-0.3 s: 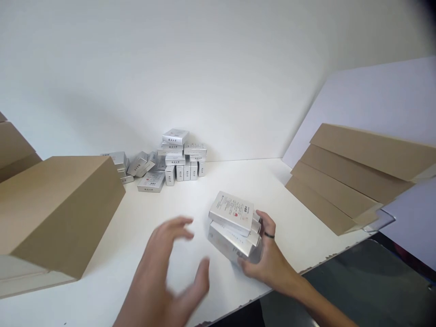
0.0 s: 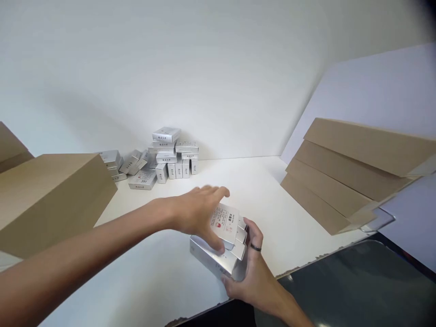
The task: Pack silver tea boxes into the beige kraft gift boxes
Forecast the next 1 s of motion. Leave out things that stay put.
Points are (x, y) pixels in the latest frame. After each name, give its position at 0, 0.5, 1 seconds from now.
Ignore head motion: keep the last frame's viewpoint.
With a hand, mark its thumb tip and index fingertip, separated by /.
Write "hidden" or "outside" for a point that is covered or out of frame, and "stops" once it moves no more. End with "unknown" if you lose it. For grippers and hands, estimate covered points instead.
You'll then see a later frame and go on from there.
stack of silver tea boxes: (219, 252) (221, 242) (222, 242)
silver tea box: (222, 223) (168, 186) (145, 200)
left hand: (222, 248)/(228, 199) (177, 196)/(169, 176) (150, 215)/(151, 197)
right hand: (225, 276)/(242, 218) (226, 270)/(243, 217) (227, 265)/(245, 218)

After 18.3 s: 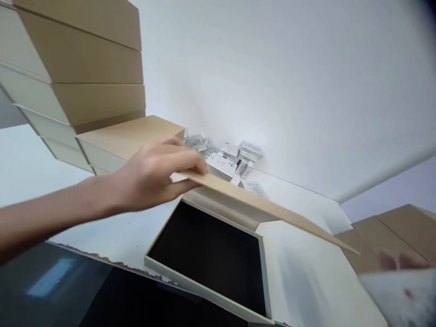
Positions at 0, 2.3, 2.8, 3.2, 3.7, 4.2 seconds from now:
beige kraft gift box: (215, 250) (224, 256) (213, 249) (207, 254) (208, 250) (204, 249)
silver tea box: hidden hidden (250, 299) (187, 238) (186, 238) (178, 259)
left hand: (197, 177)/(202, 178) (162, 191)/(181, 195) (197, 179)/(195, 177) (201, 177)/(196, 177) (196, 180)/(191, 180) (194, 180)/(190, 180)

